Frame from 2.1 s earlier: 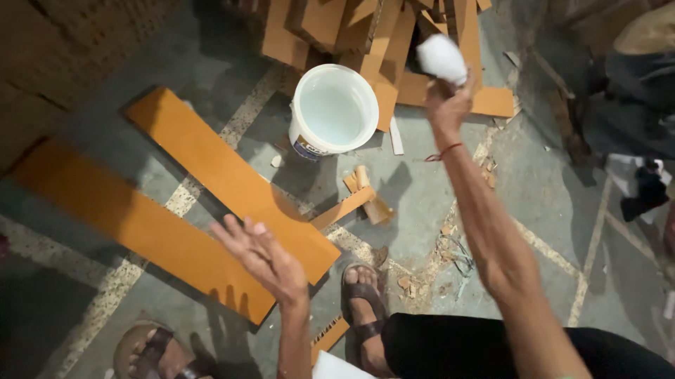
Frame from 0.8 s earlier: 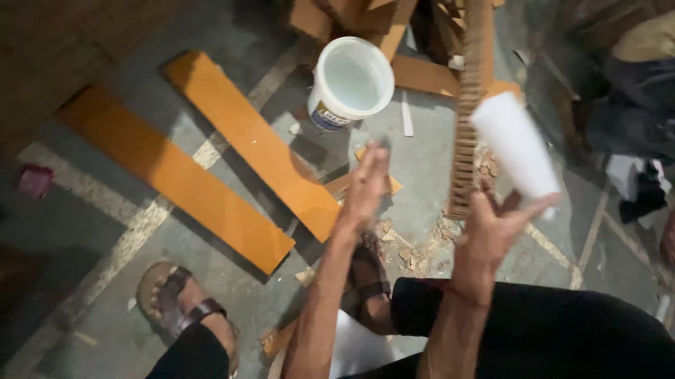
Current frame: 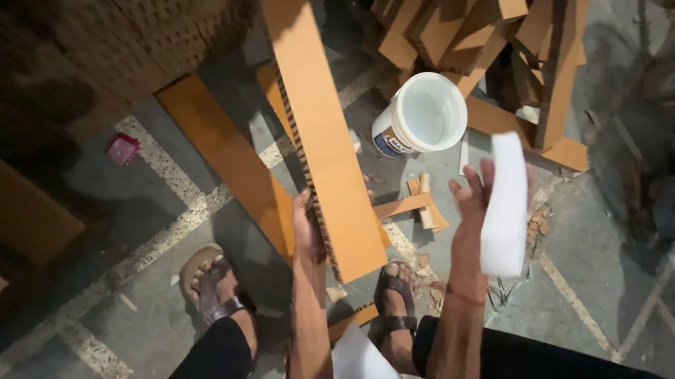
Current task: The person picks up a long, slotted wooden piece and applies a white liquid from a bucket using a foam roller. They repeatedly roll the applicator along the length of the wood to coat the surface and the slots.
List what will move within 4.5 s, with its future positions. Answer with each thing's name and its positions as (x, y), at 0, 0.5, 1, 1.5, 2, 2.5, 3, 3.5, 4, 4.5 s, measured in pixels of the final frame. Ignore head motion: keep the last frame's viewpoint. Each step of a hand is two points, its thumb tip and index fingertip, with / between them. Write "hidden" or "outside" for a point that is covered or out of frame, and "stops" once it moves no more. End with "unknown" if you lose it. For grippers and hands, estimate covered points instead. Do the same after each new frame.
white foam applicator strip: (506, 204) (489, 64) (452, 74) (504, 83) (466, 110) (422, 187) (499, 23) (465, 96) (491, 94) (497, 105)
long brown honeycomb board: (322, 132) (315, 136) (327, 133) (344, 136) (332, 144) (315, 148) (338, 128) (243, 132) (272, 130) (321, 144)
left hand: (310, 189)/(345, 178) (284, 193)/(317, 189) (301, 190)/(323, 182) (309, 175)/(351, 175) (299, 171)/(337, 169) (289, 167)/(322, 164) (311, 180)/(338, 175) (218, 187)/(274, 131) (243, 191)/(304, 136) (291, 176)/(343, 151)
right hand: (511, 192)/(520, 162) (456, 88)/(462, 91) (425, 97)/(436, 83) (491, 87)/(485, 94) (457, 125)/(440, 123) (356, 177)/(360, 159) (407, 23)/(422, 14) (443, 115)/(455, 104) (465, 108)/(466, 109) (483, 112)/(483, 115)

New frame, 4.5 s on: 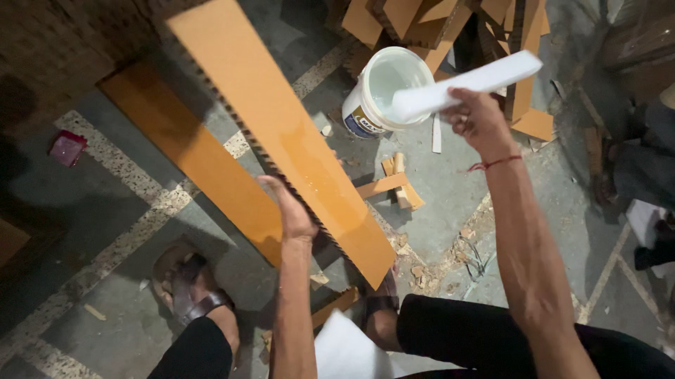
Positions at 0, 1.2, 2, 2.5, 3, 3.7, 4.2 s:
white foam applicator strip: (467, 85) (477, 106) (557, 56) (550, 43) (528, 62) (506, 140) (470, 197)
long brown honeycomb board: (287, 142) (350, 162) (361, 154) (362, 159) (362, 162) (356, 162) (345, 152)
left hand: (258, 178)/(313, 146) (317, 180)/(350, 182) (325, 186)/(353, 185) (330, 183)/(356, 187) (329, 183)/(352, 190) (324, 184)/(349, 197) (314, 180)/(342, 190)
right hand: (454, 93)/(454, 96) (386, 105)/(400, 73) (479, 49)/(492, 33) (475, 36)/(508, 14) (457, 62)/(483, 21) (424, 132)/(423, 107) (417, 213)/(397, 174)

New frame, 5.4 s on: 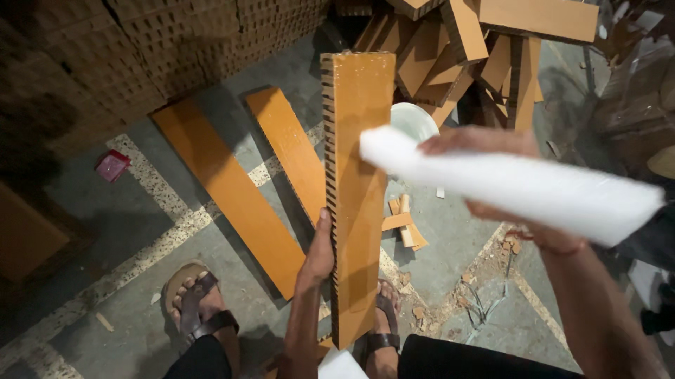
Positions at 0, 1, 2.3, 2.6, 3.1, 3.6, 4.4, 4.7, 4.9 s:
white foam applicator strip: (508, 184) (551, 74) (457, 247) (457, 256) (526, 50) (536, 20) (517, 54) (463, 125) (456, 167)
long brown honeycomb board: (358, 198) (349, 197) (343, 187) (341, 189) (354, 194) (363, 193) (355, 186) (348, 184) (347, 182)
left hand: (323, 212)/(352, 207) (316, 210)/(347, 210) (308, 204)/(340, 192) (306, 198)/(339, 188) (322, 199)/(355, 202) (334, 203)/(361, 217) (322, 196)/(354, 197) (316, 198)/(346, 190) (315, 199)/(346, 194)
right hand: (450, 185)/(435, 165) (458, 84)/(468, 69) (418, 262)/(395, 228) (420, 282)/(391, 248) (450, 79)/(466, 67) (468, 44)/(472, 37) (456, 80)/(475, 46) (380, 128)/(392, 96) (381, 161)/(387, 140)

